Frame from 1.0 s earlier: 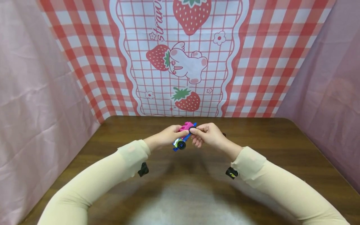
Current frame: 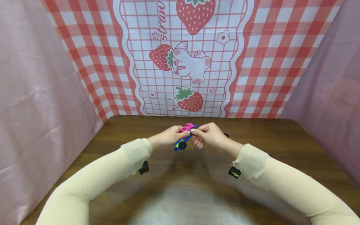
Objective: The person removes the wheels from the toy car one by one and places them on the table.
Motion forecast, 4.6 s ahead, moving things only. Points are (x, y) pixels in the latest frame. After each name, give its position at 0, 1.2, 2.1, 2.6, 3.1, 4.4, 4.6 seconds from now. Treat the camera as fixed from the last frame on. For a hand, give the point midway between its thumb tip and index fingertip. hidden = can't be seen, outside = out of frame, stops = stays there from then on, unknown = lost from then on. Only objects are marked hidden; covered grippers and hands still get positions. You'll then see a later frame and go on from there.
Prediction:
black toy wheel: (193, 131) (195, 126) (213, 124) (219, 125) (227, 128) (233, 135) (234, 135)
left hand: (192, 135) (190, 131) (189, 127) (189, 128) (190, 128) stops
right hand: (196, 134) (199, 124) (217, 121) (223, 123) (231, 126) (239, 133) (240, 133)

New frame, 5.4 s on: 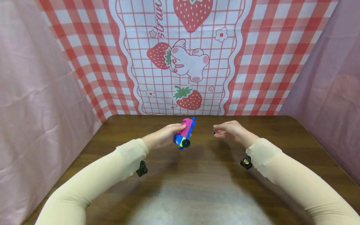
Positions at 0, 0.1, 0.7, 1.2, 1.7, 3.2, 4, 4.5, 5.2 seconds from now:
black toy wheel: (186, 143) (186, 142) (189, 139) (190, 139) (189, 139) (194, 134) (209, 123) (212, 124) (228, 124)
right hand: (217, 128) (215, 126) (205, 128) (195, 137) (192, 141) (197, 137) (213, 123) (217, 124) (232, 123)

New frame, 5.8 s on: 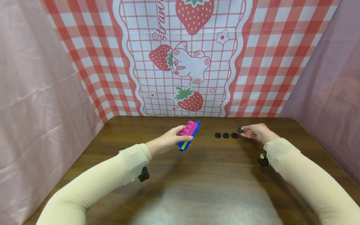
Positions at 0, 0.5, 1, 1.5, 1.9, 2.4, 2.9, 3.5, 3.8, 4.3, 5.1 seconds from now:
pink and blue toy car: (188, 135) (190, 136) (191, 137) (191, 137) (194, 132) (195, 130) (195, 129) (194, 127) (192, 127) (190, 128) (189, 135)
left hand: (195, 133) (196, 134) (197, 134) (196, 136) (198, 131) (199, 128) (200, 129) (191, 125) (187, 127) (186, 127) (185, 135)
right hand: (244, 129) (247, 133) (250, 133) (249, 129) (241, 121) (226, 115) (208, 125) (207, 122) (204, 124) (202, 125) (201, 133)

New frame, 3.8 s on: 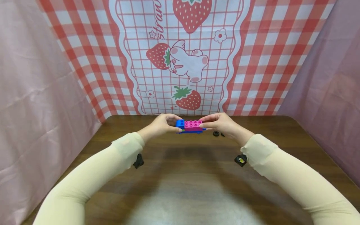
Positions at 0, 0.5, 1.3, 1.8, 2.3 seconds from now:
pink and blue toy car: (190, 126) (189, 127) (187, 134) stops
left hand: (186, 126) (184, 126) (183, 134) stops
right hand: (203, 123) (200, 124) (199, 132) stops

